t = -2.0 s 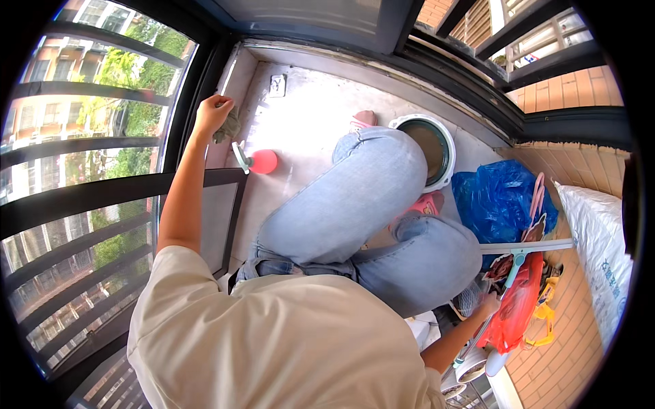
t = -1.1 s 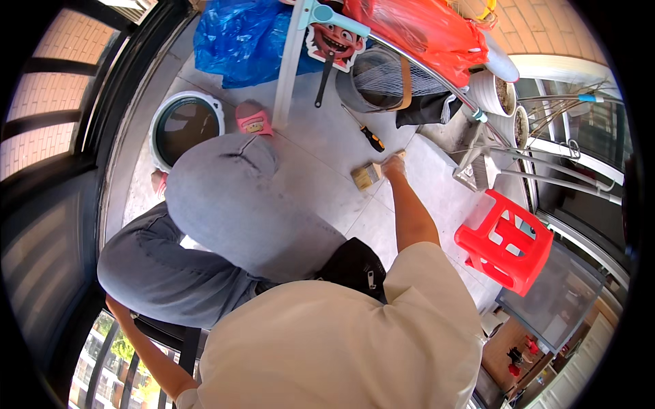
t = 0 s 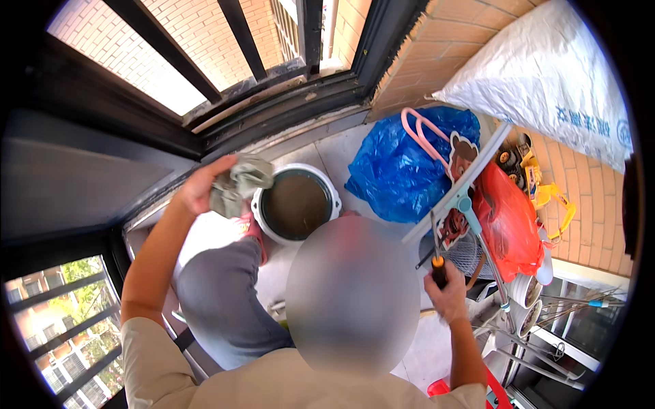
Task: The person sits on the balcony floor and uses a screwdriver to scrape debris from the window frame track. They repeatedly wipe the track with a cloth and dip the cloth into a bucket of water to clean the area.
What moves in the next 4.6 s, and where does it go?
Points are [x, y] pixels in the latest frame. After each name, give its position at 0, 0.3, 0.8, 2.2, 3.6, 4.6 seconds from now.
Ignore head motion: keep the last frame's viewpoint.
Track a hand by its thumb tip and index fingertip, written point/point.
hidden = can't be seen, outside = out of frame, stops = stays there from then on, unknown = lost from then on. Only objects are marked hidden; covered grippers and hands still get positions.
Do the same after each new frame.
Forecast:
grey-green cloth: [239, 184] [278, 176] [326, 114] [365, 85] [135, 122] hidden
black and yellow screwdriver: [438, 262] [409, 222] [347, 149] [412, 183] [424, 187] [410, 180]
left hand: [240, 162]/[257, 169] [276, 163]/[288, 160] [331, 100]/[331, 101] [354, 96]/[366, 78] [155, 151]/[151, 142] [68, 80]/[49, 91]
right hand: [419, 272]/[426, 267] [355, 229]/[358, 213] [346, 187]/[355, 175] [381, 203]/[390, 201] [407, 212]/[402, 192] [396, 201]/[389, 184]

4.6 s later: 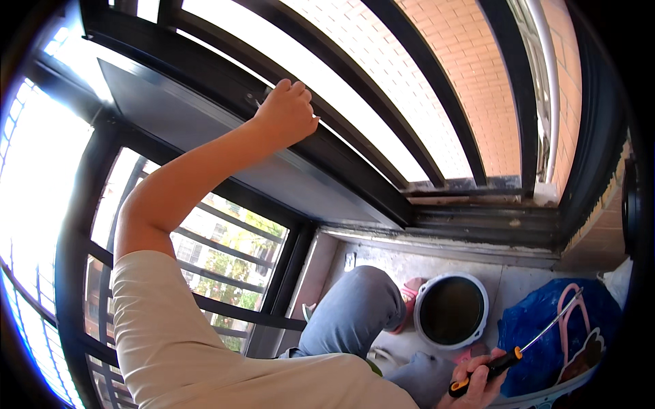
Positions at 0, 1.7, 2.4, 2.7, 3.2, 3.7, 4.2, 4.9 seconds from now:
grey-green cloth: hidden hidden [360, 167] [411, 189] [482, 282] [482, 274] [458, 271] [458, 260]
black and yellow screwdriver: [517, 354] [529, 340] [528, 354] [511, 353] [509, 290] [508, 265] [534, 229] [560, 195]
left hand: [312, 119]/[294, 119] [279, 95]/[257, 99] [372, 192]/[368, 188] [408, 188]/[414, 189] [475, 287]/[487, 281] [469, 285]/[477, 285] [465, 271]/[485, 257] [466, 262]/[477, 245]
right hand: [484, 363]/[498, 346] [502, 350]/[509, 334] [498, 365]/[508, 349] [476, 365]/[490, 350] [485, 298]/[505, 282] [490, 282]/[505, 270] [524, 267]/[540, 242] [555, 195]/[567, 185]

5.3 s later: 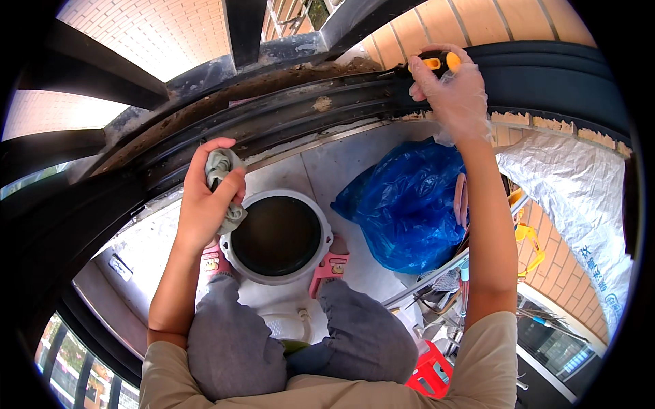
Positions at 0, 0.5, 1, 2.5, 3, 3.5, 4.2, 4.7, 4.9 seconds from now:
grey-green cloth: [225, 184] [230, 187] [232, 187] [199, 211] [202, 212] [203, 215] [215, 217] stops
black and yellow screwdriver: [422, 63] [424, 63] [389, 96] [399, 75] [384, 83] [390, 88] [307, 98] [253, 142] [364, 86]
left hand: [240, 170]/[234, 143] [245, 173]/[240, 147] [248, 174]/[244, 150] [214, 200]/[208, 178] [218, 203]/[212, 181] [219, 205]/[213, 184] [231, 207]/[227, 186] [232, 209]/[227, 187] [227, 210]/[222, 188]
right hand: [410, 62]/[422, 54] [416, 61]/[431, 50] [388, 109]/[394, 84] [425, 61]/[432, 56] [420, 79]/[423, 72] [430, 87]/[428, 80] [286, 109]/[309, 79] [243, 143]/[252, 110] [407, 69]/[411, 71]

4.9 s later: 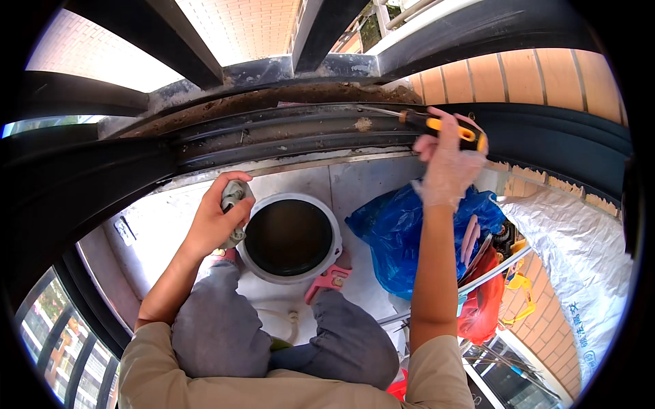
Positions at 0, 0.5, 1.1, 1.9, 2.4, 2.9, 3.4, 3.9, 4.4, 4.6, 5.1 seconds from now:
grey-green cloth: [234, 207] [237, 206] [234, 208] [235, 205] [173, 222] [106, 241] [100, 234] [111, 204] hidden hidden hidden
black and yellow screwdriver: [403, 117] [423, 117] [415, 119] [414, 124] [392, 111] [343, 113] [267, 122] [251, 120] [225, 127] [224, 129] [261, 120]
left hand: [250, 203]/[249, 180] [252, 203]/[253, 180] [250, 204]/[250, 183] [253, 203]/[251, 182] [189, 212]/[195, 174] [134, 212]/[146, 171] [136, 207]/[140, 175] [145, 191]/[149, 154] [210, 249]/[210, 237] [216, 256]/[214, 244] [220, 259]/[218, 248]
right hand: [445, 110]/[448, 112] [469, 115]/[455, 115] [453, 120]/[461, 118] [449, 149]/[450, 126] [424, 124]/[415, 105] [374, 123]/[363, 99] [301, 130]/[288, 107] [285, 125]/[270, 108] [261, 130]/[248, 117] [259, 141]/[247, 126] [308, 122]/[292, 108]

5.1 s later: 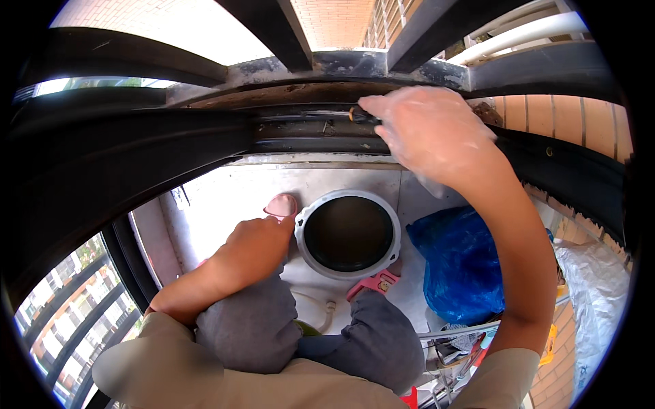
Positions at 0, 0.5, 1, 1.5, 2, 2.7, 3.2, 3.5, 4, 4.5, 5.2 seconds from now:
grey-green cloth: hidden hidden hidden [285, 187] [285, 138] [283, 129] [281, 125] [279, 123] [276, 116] [296, 100] [303, 106]
black and yellow screwdriver: [352, 113] [483, 131] [485, 134] [430, 119] [434, 114] [382, 112] [368, 112] [362, 114] [362, 114] [404, 118] [415, 120]
left hand: [280, 243]/[280, 232] [277, 244]/[277, 234] [275, 246]/[274, 230] [293, 190]/[298, 173] [292, 141]/[298, 125] [291, 129]/[300, 116] [288, 129]/[296, 114] [287, 127]/[292, 113] [296, 114]/[290, 113] [320, 88]/[314, 81] [323, 97]/[320, 88]
right hand: [400, 126]/[385, 108] [516, 146]/[508, 123] [513, 147]/[505, 125] [458, 133]/[446, 106] [463, 126]/[450, 100] [413, 122]/[396, 101] [396, 123]/[384, 103] [389, 123]/[378, 105] [387, 123]/[375, 105] [437, 143]/[418, 113] [435, 150]/[428, 126]

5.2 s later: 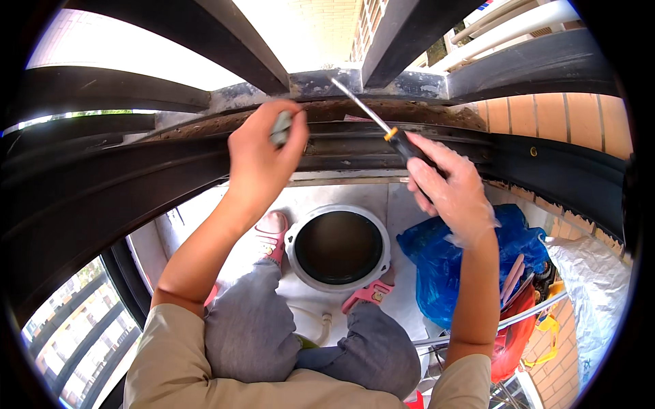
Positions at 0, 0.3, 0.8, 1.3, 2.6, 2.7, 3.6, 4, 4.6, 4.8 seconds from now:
grey-green cloth: [280, 128] [260, 148] [264, 146] [260, 145] [254, 143] [256, 144] [291, 118] [331, 99] [323, 166] [327, 249]
black and yellow screwdriver: [391, 134] [377, 150] [344, 132] [339, 127] [333, 131] [329, 130] [389, 103] [382, 105] [411, 237] [375, 276]
left hand: [299, 118]/[296, 109] [270, 145]/[272, 134] [273, 148]/[278, 138] [267, 144]/[271, 137] [261, 144]/[264, 136] [262, 144]/[265, 137] [298, 111]/[303, 83] [317, 108]/[330, 80] [335, 174]/[336, 159] [321, 248]/[329, 240]
right hand: [411, 162]/[405, 138] [403, 169]/[401, 145] [367, 139]/[362, 120] [362, 127]/[359, 118] [356, 136]/[357, 130] [352, 133]/[355, 130] [417, 127]/[406, 112] [409, 124]/[396, 116] [428, 264]/[416, 241] [388, 286]/[389, 275]

